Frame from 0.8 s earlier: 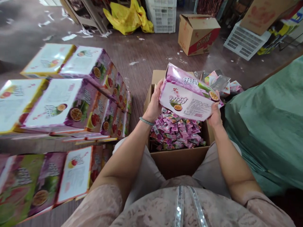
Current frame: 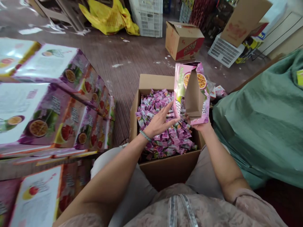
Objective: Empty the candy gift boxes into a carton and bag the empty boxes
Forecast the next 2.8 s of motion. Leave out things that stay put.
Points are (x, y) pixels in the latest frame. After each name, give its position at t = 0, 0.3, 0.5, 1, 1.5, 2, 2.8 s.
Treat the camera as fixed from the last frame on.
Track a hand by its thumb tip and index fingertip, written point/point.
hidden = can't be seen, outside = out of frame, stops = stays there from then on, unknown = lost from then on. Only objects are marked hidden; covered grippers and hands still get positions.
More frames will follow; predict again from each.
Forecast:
purple passion fruit candy box: (192, 93) (215, 85) (211, 99) (211, 99) (211, 99) hidden hidden
left hand: (178, 118)/(174, 102) (174, 136)/(172, 118) (162, 139)/(164, 125) (155, 151)/(158, 141) (173, 159)/(178, 144) (172, 155)/(174, 139) (145, 132)/(138, 121)
right hand: (199, 106)/(189, 107) (212, 104)/(201, 103) (170, 134)/(173, 121) (187, 147)/(182, 140) (182, 155)/(177, 146) (172, 155)/(174, 147) (171, 136)/(171, 131)

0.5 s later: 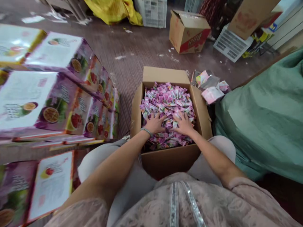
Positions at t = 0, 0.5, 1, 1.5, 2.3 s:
left hand: (165, 132)/(166, 118) (158, 143)/(160, 134) (174, 151)/(180, 138) (174, 147)/(176, 133) (149, 124)/(142, 113)
right hand: (172, 127)/(176, 115) (188, 141)/(183, 134) (183, 148)/(179, 140) (174, 147)/(176, 140) (173, 130)/(173, 125)

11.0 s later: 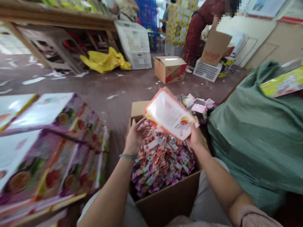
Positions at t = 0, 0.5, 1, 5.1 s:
orange grapefruit candy box: (170, 115) (176, 111) (178, 109) (182, 114)
left hand: (136, 120)/(144, 122) (149, 131)/(146, 125) (162, 146)/(167, 141) (152, 139)/(156, 135)
right hand: (191, 123)/(185, 118) (191, 119)/(179, 125) (195, 119)/(180, 123) (201, 122)/(193, 119)

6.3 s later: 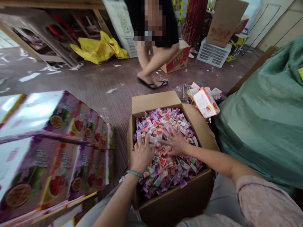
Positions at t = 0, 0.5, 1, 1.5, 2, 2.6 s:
left hand: (152, 144)/(148, 134) (164, 155)/(160, 142) (154, 158)/(151, 140) (152, 151)/(145, 137) (149, 148)/(145, 139) outside
right hand: (164, 156)/(156, 142) (171, 127)/(167, 118) (177, 129)/(169, 120) (158, 176)/(154, 164) (188, 177)/(189, 178) (185, 162)/(187, 149)

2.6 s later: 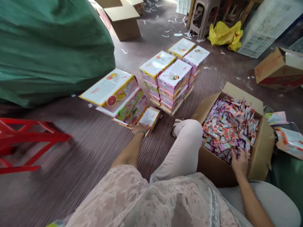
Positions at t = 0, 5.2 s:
yellow and pink citrus candy box: (149, 119) (243, 118)
left hand: (153, 125)/(140, 123) (241, 112)/(234, 114)

